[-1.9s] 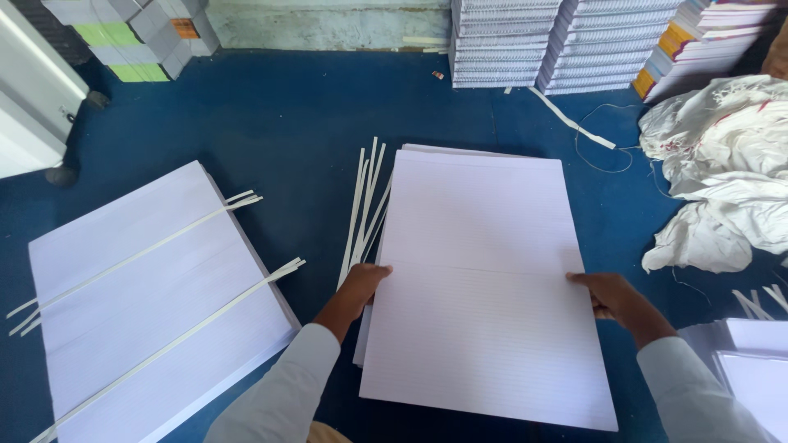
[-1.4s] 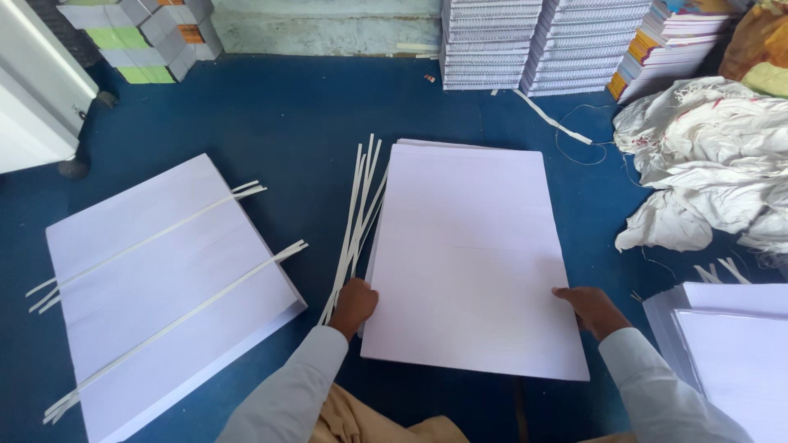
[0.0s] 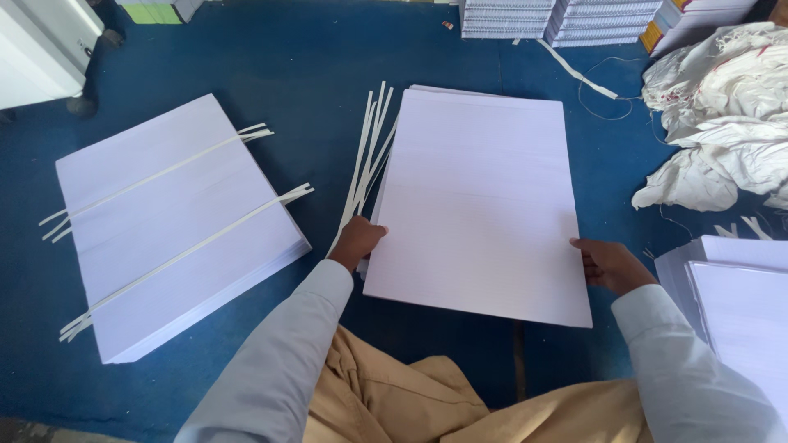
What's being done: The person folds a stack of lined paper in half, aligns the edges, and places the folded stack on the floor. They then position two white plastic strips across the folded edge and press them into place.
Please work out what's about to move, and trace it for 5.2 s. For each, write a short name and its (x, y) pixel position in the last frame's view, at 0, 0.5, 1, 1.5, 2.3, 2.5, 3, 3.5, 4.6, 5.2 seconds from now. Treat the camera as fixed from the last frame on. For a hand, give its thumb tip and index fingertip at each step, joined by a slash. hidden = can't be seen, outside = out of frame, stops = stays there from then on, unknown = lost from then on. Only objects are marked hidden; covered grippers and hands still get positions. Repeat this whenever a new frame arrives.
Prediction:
sheaf of lined paper: (479, 199) (481, 197) (483, 194) (483, 197) (489, 199) (479, 198) (396, 173) (256, 164) (159, 202) (166, 202)
left hand: (384, 229)/(375, 236) (392, 206)/(389, 217) (401, 190)/(391, 201) (405, 189)/(398, 198) (404, 186)/(401, 188) (392, 188)/(389, 190) (306, 176)/(307, 176) (172, 188)/(180, 186) (81, 237)/(90, 237) (91, 241)/(97, 245)
right hand: (570, 240)/(569, 253) (568, 232)/(571, 241) (565, 210)/(569, 223) (559, 211)/(565, 222) (563, 207)/(575, 203) (555, 205)/(569, 200) (470, 165)/(481, 157) (324, 136)/(334, 128) (222, 167)/(227, 158) (233, 172)/(245, 167)

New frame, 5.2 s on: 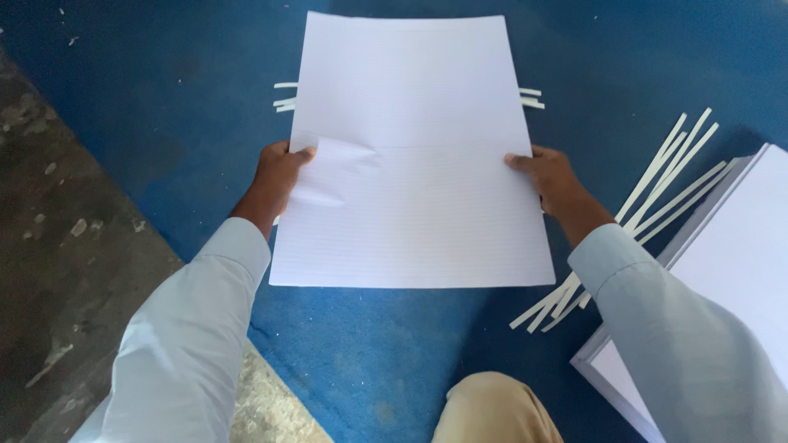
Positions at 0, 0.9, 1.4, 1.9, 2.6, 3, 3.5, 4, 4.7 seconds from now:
left hand: (313, 151)/(309, 152) (312, 154)/(308, 154) (311, 156)/(305, 154) (312, 155)/(305, 154) (303, 152)/(298, 152) (307, 152)/(296, 156) (308, 152)/(295, 161) (264, 200)/(251, 222) (300, 206)/(311, 219)
right hand: (507, 159)/(511, 153) (507, 154)/(508, 154) (505, 152)/(507, 151) (503, 153)/(512, 159) (497, 154)/(504, 154) (500, 159)/(513, 157) (551, 169)/(556, 169) (549, 214)/(545, 230) (545, 197)/(522, 238)

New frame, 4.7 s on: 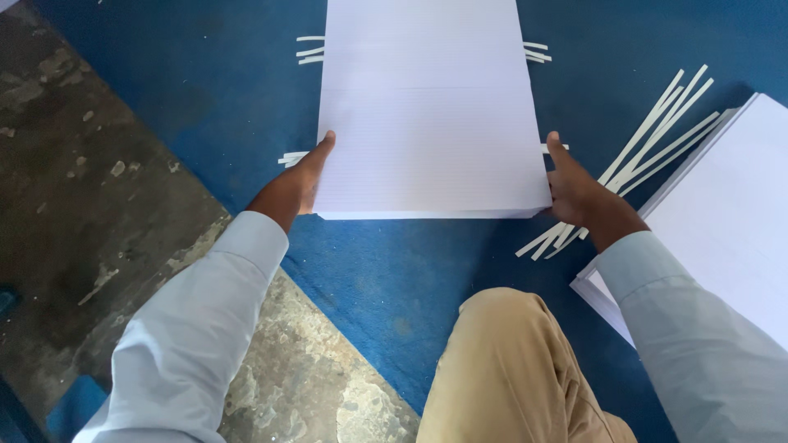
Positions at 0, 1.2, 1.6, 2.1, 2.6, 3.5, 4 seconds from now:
left hand: (336, 132)/(340, 155) (343, 228)/(301, 157) (345, 227)/(307, 157) (339, 213)/(310, 221) (322, 181)/(357, 163) (319, 182)/(357, 154) (284, 196)/(340, 177)
right hand: (556, 128)/(532, 177) (535, 236)/(565, 185) (536, 229)/(563, 188) (551, 206)/(561, 209) (565, 174)/(531, 187) (601, 163)/(549, 196) (595, 171)/(541, 191)

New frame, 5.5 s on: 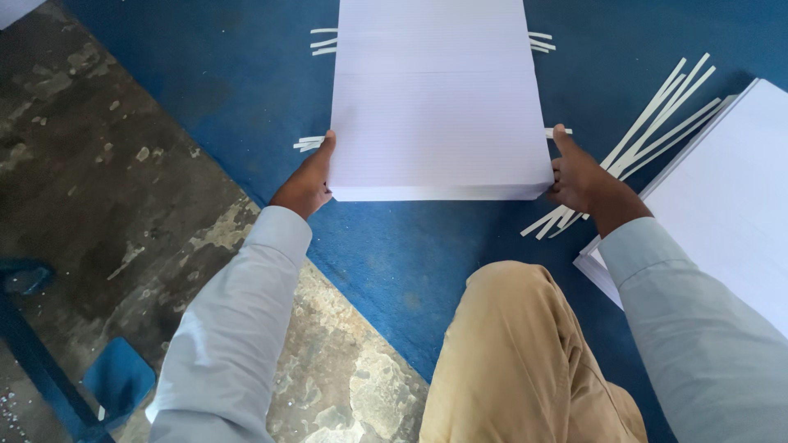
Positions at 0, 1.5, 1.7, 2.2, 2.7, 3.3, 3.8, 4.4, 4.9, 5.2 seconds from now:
sheaf of lined paper: (436, 74) (450, 64) (455, 60) (457, 59) (456, 60) (455, 65) (455, 58) (455, 58) (455, 62) (454, 65)
left hand: (333, 130)/(338, 146) (380, 51)/(353, 64) (380, 50)/(357, 66) (385, 49)/(368, 63) (387, 66)/(364, 72) (383, 80)/(360, 82) (366, 59)/(327, 53) (363, 128)/(351, 148) (373, 151)/(356, 161) (370, 158)/(352, 162)
right hand: (562, 124)/(549, 167) (534, 69)/(545, 88) (534, 60)/(536, 83) (544, 29)/(536, 61) (530, 36)/(532, 64) (525, 46)/(531, 78) (583, 58)/(573, 87) (563, 122)/(555, 151) (546, 133)/(548, 156) (530, 148)/(541, 168)

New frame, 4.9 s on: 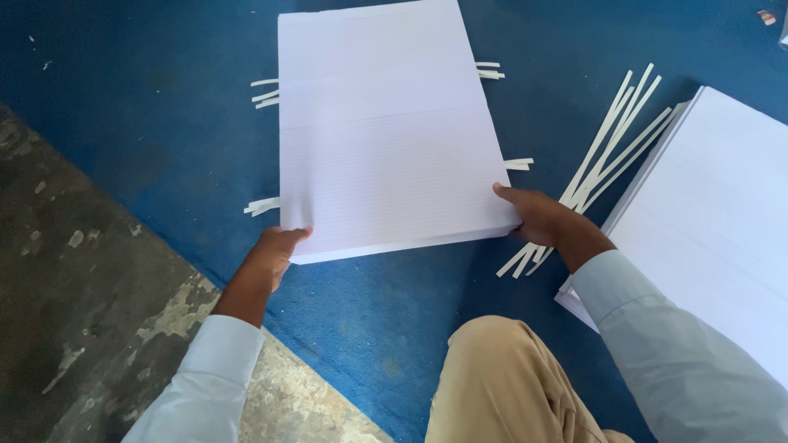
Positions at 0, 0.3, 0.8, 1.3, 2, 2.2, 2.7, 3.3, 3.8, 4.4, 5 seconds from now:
left hand: (313, 227)/(299, 233) (312, 232)/(295, 234) (327, 250)/(309, 220) (311, 260)/(317, 238) (316, 263)/(315, 236) (330, 255)/(329, 231) (490, 269)/(489, 258) (528, 293)/(519, 275) (524, 275)/(525, 273) (533, 272)/(533, 269) (526, 210)/(514, 218)
right hand: (495, 184)/(501, 200) (481, 198)/(497, 210) (477, 203)/(495, 210) (478, 203)/(493, 212) (499, 180)/(501, 199) (534, 173)/(533, 201) (567, 246)/(560, 226) (563, 263)/(558, 251) (562, 267)/(559, 255) (563, 265)/(553, 249) (588, 222)/(583, 219)

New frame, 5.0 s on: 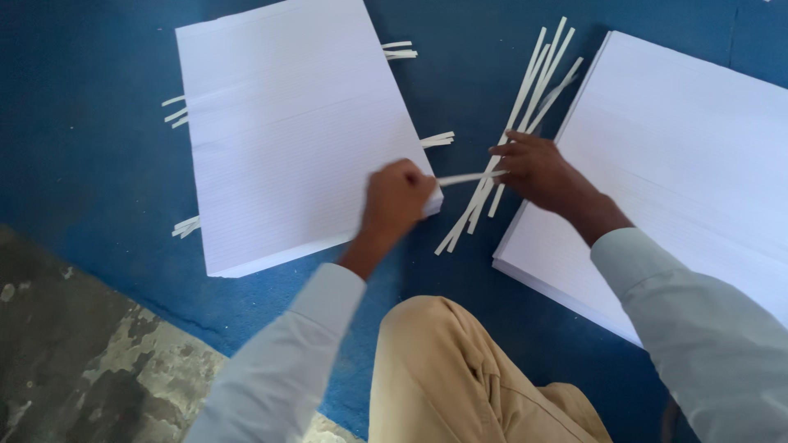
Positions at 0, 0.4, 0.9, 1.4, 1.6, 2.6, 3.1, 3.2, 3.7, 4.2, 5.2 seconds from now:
white plastic strip: (505, 169) (391, 160) (309, 175) (306, 162) (316, 160) (312, 171) (311, 169) (312, 169) (316, 170) (315, 171) (327, 165)
left hand: (433, 179)/(425, 189) (281, 164)/(284, 174) (158, 194)/(160, 201) (162, 211)/(164, 216) (172, 199)/(163, 199) (235, 219)/(216, 205) (232, 214)/(211, 203) (223, 206)/(213, 204) (215, 208)/(198, 209) (212, 202)/(190, 199) (381, 149)/(384, 141)
right hand: (501, 181)/(498, 179) (493, 165)/(495, 157) (436, 139)/(433, 130) (432, 133)/(435, 114) (415, 137)/(415, 116) (413, 165)/(415, 140) (412, 161)/(416, 140) (409, 152)/(416, 143) (419, 138)/(430, 127) (418, 136)/(432, 125) (501, 192)/(514, 186)

